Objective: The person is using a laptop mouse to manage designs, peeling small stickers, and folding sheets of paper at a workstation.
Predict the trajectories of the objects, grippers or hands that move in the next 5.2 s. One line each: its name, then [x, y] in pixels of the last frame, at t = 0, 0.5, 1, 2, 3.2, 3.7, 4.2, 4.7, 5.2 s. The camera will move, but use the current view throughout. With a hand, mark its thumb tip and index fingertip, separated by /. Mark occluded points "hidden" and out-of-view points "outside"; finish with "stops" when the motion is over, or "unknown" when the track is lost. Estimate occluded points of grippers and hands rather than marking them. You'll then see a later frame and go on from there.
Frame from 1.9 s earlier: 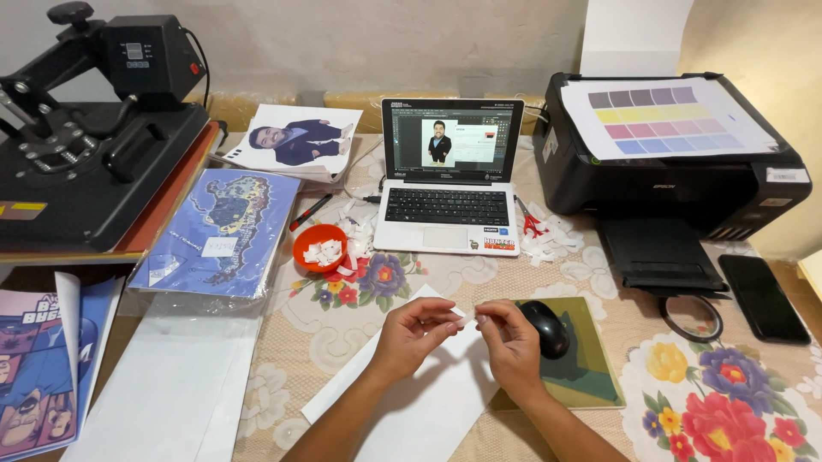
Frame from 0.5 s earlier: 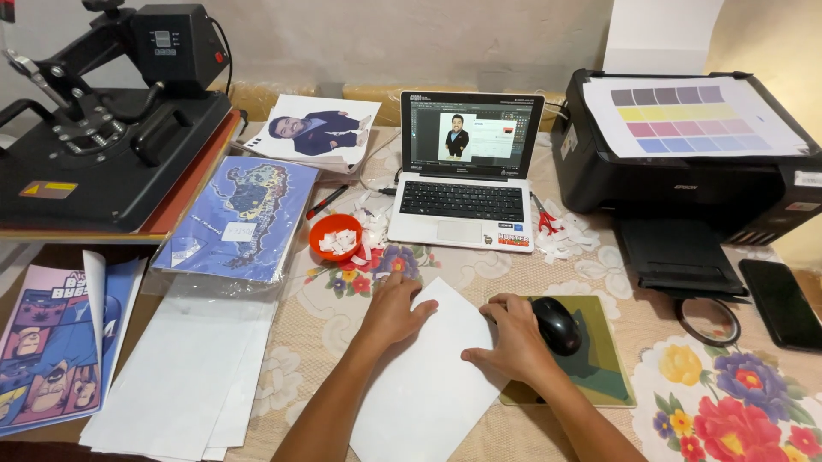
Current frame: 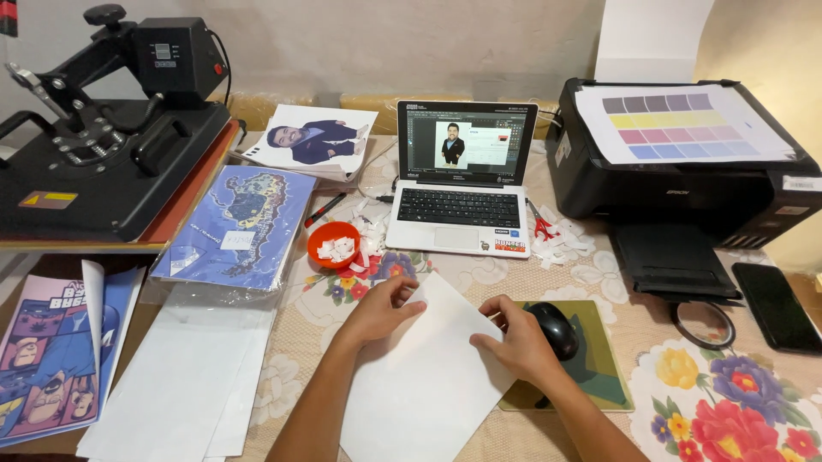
white paper sheet: [421, 375] [432, 333] [434, 284] [449, 295] [455, 285] [466, 310] [444, 291] [436, 345] [437, 355]
small white sticker strip: hidden hidden hidden hidden [538, 282] [532, 283] [526, 285] [536, 283] [518, 289]
left hand: [424, 305]/[419, 288] [401, 286]/[401, 265] [392, 270]/[386, 242] [414, 295]/[397, 248] [415, 291]/[395, 253] [414, 296]/[398, 254] [394, 289]/[378, 246] [402, 314]/[396, 277] [406, 331]/[380, 339]
right hand: [475, 339]/[483, 322] [510, 310]/[526, 267] [494, 313]/[510, 273] [514, 296]/[515, 292] [551, 282]/[545, 284] [527, 302]/[507, 301] [536, 287]/[535, 285] [549, 282]/[552, 273] [536, 293]/[531, 291]

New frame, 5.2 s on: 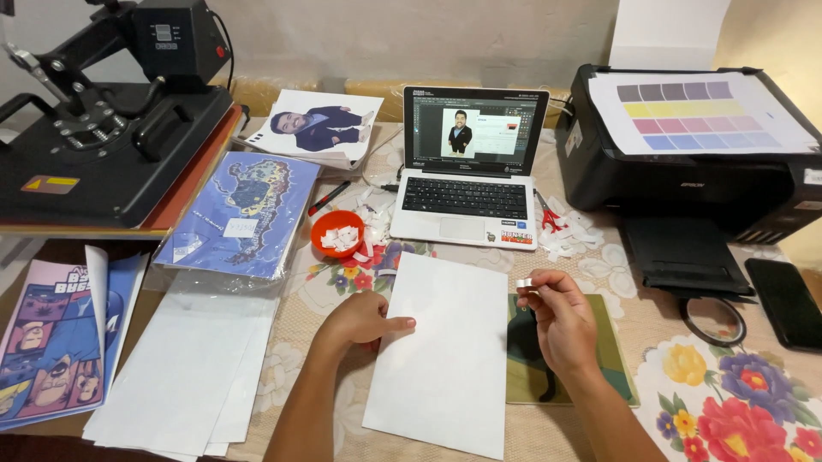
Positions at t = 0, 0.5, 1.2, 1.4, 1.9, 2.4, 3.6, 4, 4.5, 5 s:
small white sticker strip: [524, 282] [502, 289] [500, 296] [490, 300] [489, 297] [491, 303] [486, 309] stops
left hand: [410, 323]/[383, 330] [380, 274]/[385, 260] [463, 301]/[465, 297] [479, 310]/[481, 306] [478, 305]/[481, 303] [486, 313]/[492, 300] [478, 313]/[491, 295] [476, 314]/[489, 299] [479, 315]/[492, 304] [479, 316]/[490, 309]
right hand: [543, 287]/[538, 285] [505, 297]/[511, 291] [498, 311]/[501, 309] [497, 312]/[501, 311] [497, 316]/[497, 310] [496, 316]/[496, 310] [489, 318]/[488, 304] [506, 314]/[487, 308] [495, 315]/[490, 307] [495, 315]/[489, 309]

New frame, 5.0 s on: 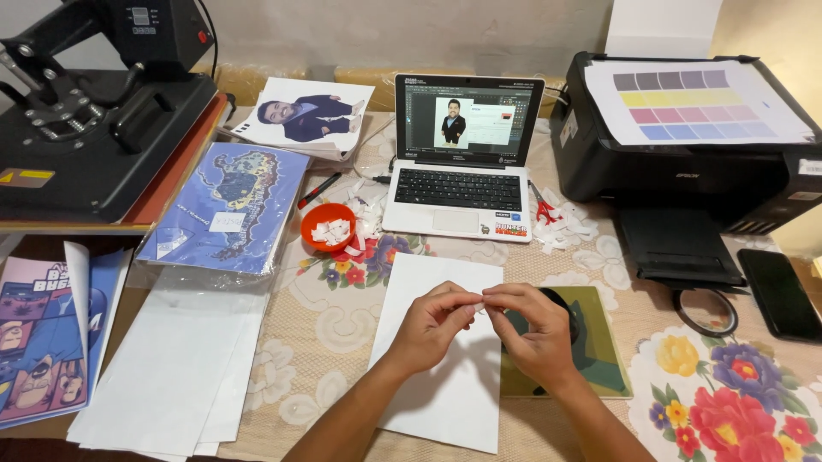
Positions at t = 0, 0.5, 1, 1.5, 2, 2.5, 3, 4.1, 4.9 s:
left hand: [474, 309]/[485, 302] [473, 309]/[485, 304] [475, 309]/[487, 302] [475, 309]/[490, 303] [476, 310]/[488, 298] [504, 328]/[488, 299] [473, 307]/[478, 301] [472, 319]/[472, 287] [469, 311]/[464, 285]
right hand: [490, 308]/[485, 302] [489, 309]/[481, 303] [487, 309]/[487, 298] [489, 310]/[495, 306] [492, 307]/[503, 306] [495, 303]/[511, 301] [493, 307]/[509, 305] [494, 304]/[509, 293] [495, 301]/[502, 296]

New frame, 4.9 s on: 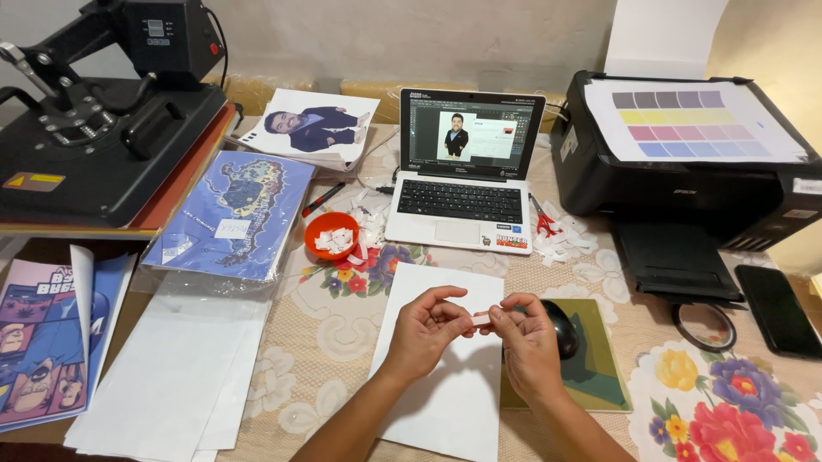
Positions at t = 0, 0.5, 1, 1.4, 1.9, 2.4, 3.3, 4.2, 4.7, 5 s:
left hand: [470, 321]/[465, 295] [464, 314]/[459, 310] [420, 283]/[423, 276] [323, 231]/[331, 225] [366, 265]/[356, 263] [353, 270]/[370, 276] [417, 298]/[387, 271] [423, 288]/[394, 263] [426, 281]/[395, 263] [429, 280]/[399, 252]
right hand: [496, 312]/[503, 307] [500, 304]/[499, 293] [497, 305]/[500, 294] [468, 321]/[475, 304] [465, 326]/[472, 310] [484, 315]/[496, 292] [495, 316]/[500, 287] [492, 316]/[492, 309] stops

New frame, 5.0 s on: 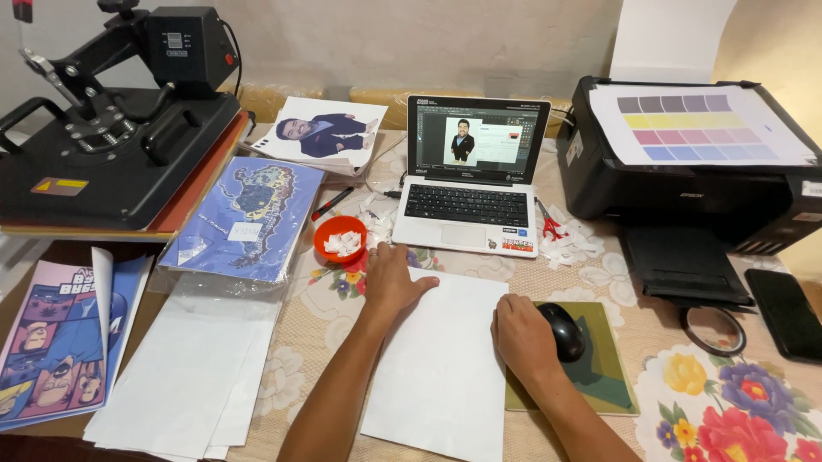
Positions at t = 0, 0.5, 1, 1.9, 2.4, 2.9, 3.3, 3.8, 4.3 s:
white paper sheet: [438, 362] [447, 359] [454, 353] [460, 355] [457, 364] stops
small white sticker strip: hidden hidden [527, 295] [535, 294] [526, 284] [519, 303] [517, 305] [513, 307] hidden
left hand: [436, 283]/[407, 256] [487, 290]/[484, 264] [490, 285]/[484, 259] [504, 284]/[497, 256] [477, 265]/[474, 245] [367, 213]/[369, 208] [372, 222]/[374, 221] [374, 217]/[375, 219] [373, 197]/[375, 198]
right hand: [499, 313]/[505, 311] [513, 301]/[512, 304] [533, 294]/[535, 301] [542, 288]/[538, 290] [544, 289]/[540, 289] [528, 299]/[524, 292] [524, 304]/[523, 298] [520, 303]/[511, 300] [509, 300]/[498, 298]

